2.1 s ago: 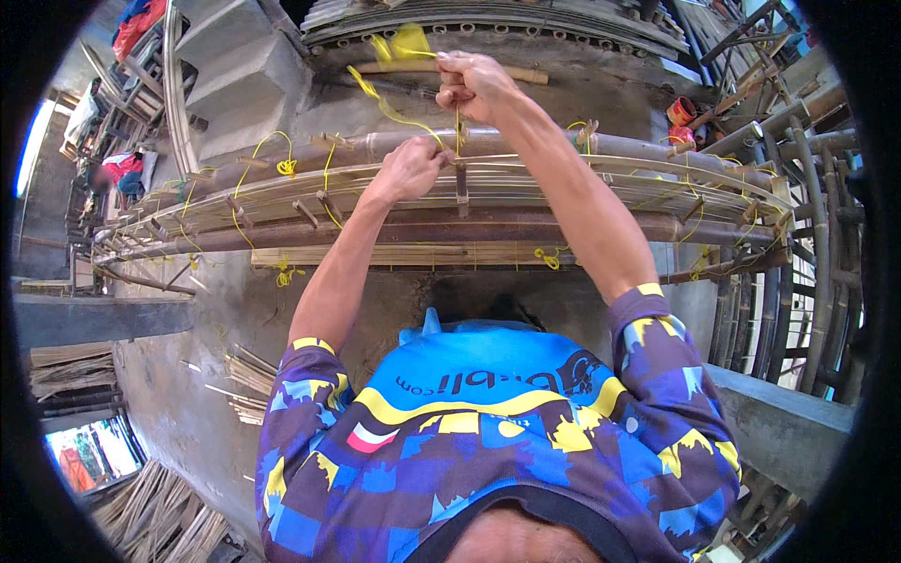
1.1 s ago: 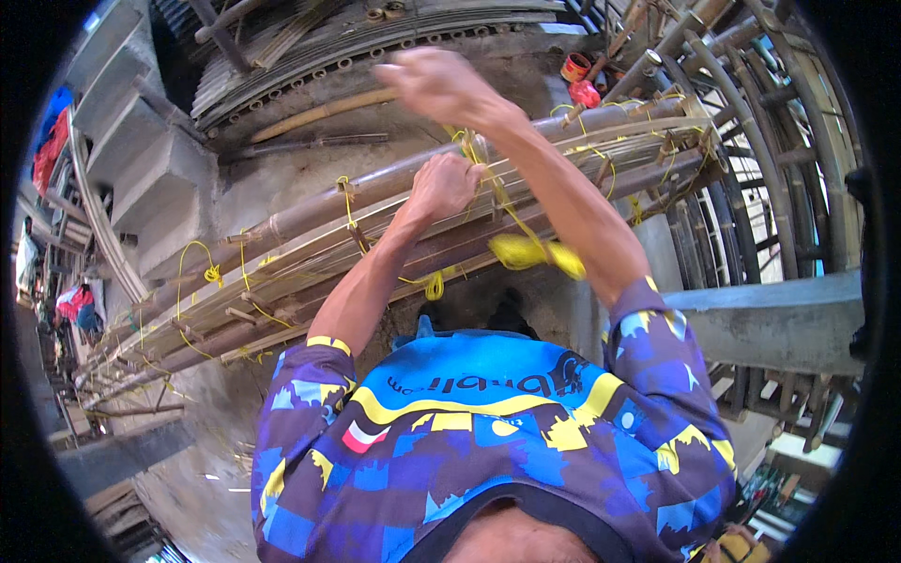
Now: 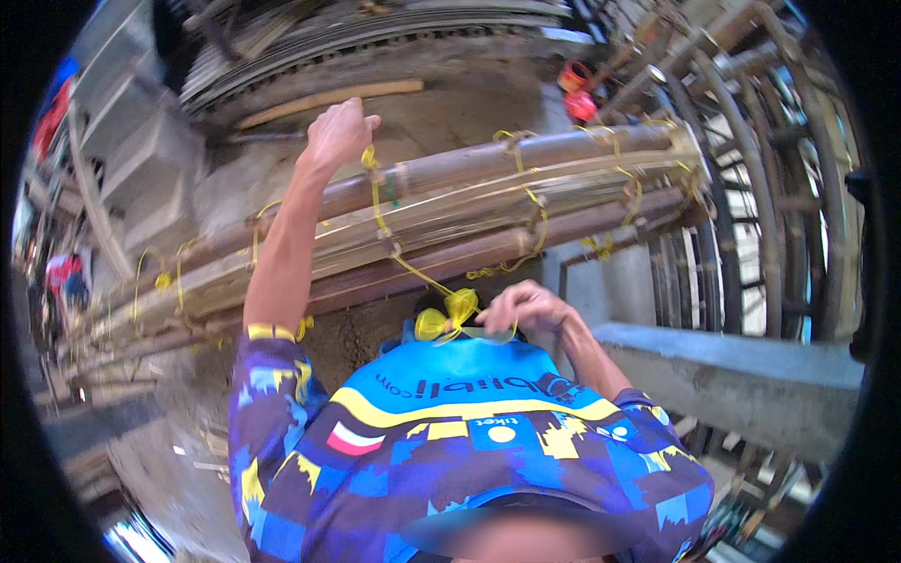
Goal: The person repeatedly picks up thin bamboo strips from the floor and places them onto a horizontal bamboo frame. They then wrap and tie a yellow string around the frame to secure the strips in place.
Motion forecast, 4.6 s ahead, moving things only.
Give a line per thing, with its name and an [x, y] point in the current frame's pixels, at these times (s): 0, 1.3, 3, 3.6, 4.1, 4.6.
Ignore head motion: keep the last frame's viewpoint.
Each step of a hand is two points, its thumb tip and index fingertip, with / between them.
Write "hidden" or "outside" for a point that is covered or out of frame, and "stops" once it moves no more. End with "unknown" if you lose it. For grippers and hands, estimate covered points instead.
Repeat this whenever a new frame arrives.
yellow string with bundled ends: [534, 204] [499, 196] [518, 190] stops
yellow string with bundled ends: [629, 186] [629, 186] [586, 130] [587, 148] [592, 134] [610, 114]
left hand: [392, 129]/[374, 127] [497, 145]/[489, 161] [582, 169]/[573, 175] [568, 117]/[561, 121] [602, 168]/[593, 156] [598, 121]/[600, 123]
right hand: [510, 327]/[503, 327] [492, 278]/[504, 272] [585, 90]/[590, 106] [604, 194]/[603, 199] [530, 97]/[519, 91] [601, 25]/[592, 19]

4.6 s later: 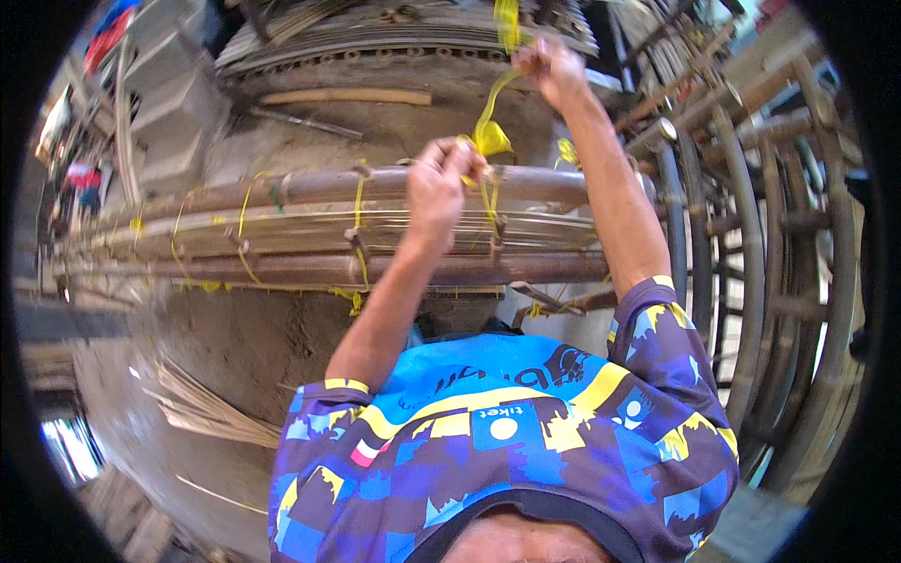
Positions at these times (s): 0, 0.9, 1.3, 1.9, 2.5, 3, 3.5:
yellow string with bundled ends: [487, 148] [467, 180] [428, 186] stops
yellow string with bundled ends: [616, 231] [616, 231] [618, 237] [674, 294] [598, 185] [652, 195] [644, 214]
left hand: [473, 155]/[478, 158] [353, 69]/[343, 73] [579, 223]/[569, 213] [577, 212]/[571, 208] [587, 199]/[567, 207] [607, 116]/[599, 126] [532, 18]/[541, 21]
right hand: [547, 48]/[540, 41] [615, 376]/[608, 374] [600, 283]/[605, 279] [702, 192]/[684, 217] [580, 145]/[575, 144] [598, 254]/[600, 251] [558, 342]/[545, 334]

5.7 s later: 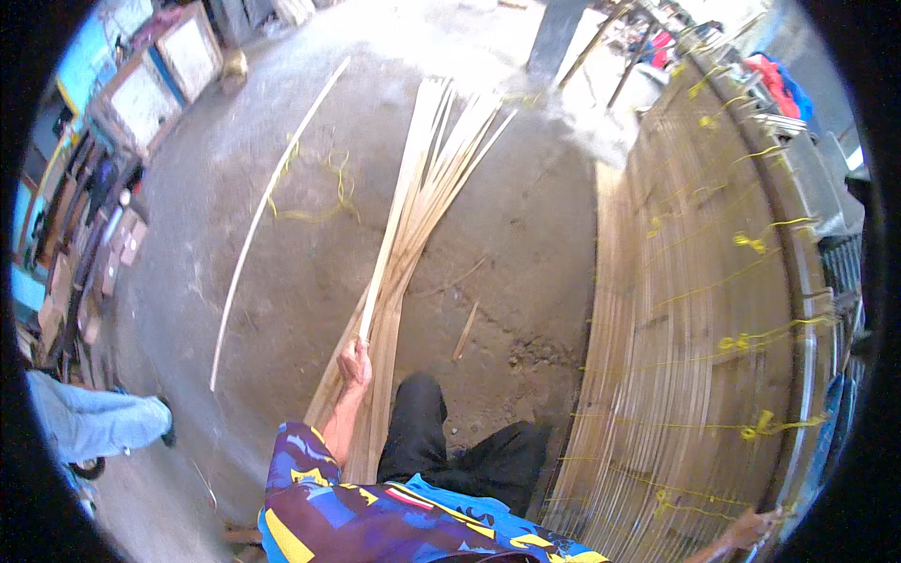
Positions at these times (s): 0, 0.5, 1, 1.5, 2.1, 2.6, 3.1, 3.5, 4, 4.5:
thin bamboo strip: [391, 232] [562, 92] [818, 385] [800, 444] [780, 504] [792, 375] [803, 321] stops
yellow string with bundled ends: [725, 458] [725, 458] [725, 458] [725, 458] [725, 458] [754, 457] [779, 454] [761, 437] [719, 483] [702, 483]
left hand: [361, 338]/[363, 345] [638, 60]/[637, 67] [834, 360]/[832, 366] [806, 430]/[799, 424] [773, 480]/[777, 470] [753, 485]/[750, 484] [753, 496]/[749, 485] [754, 490]/[750, 482] [729, 486]/[728, 483] [756, 468]/[751, 470]

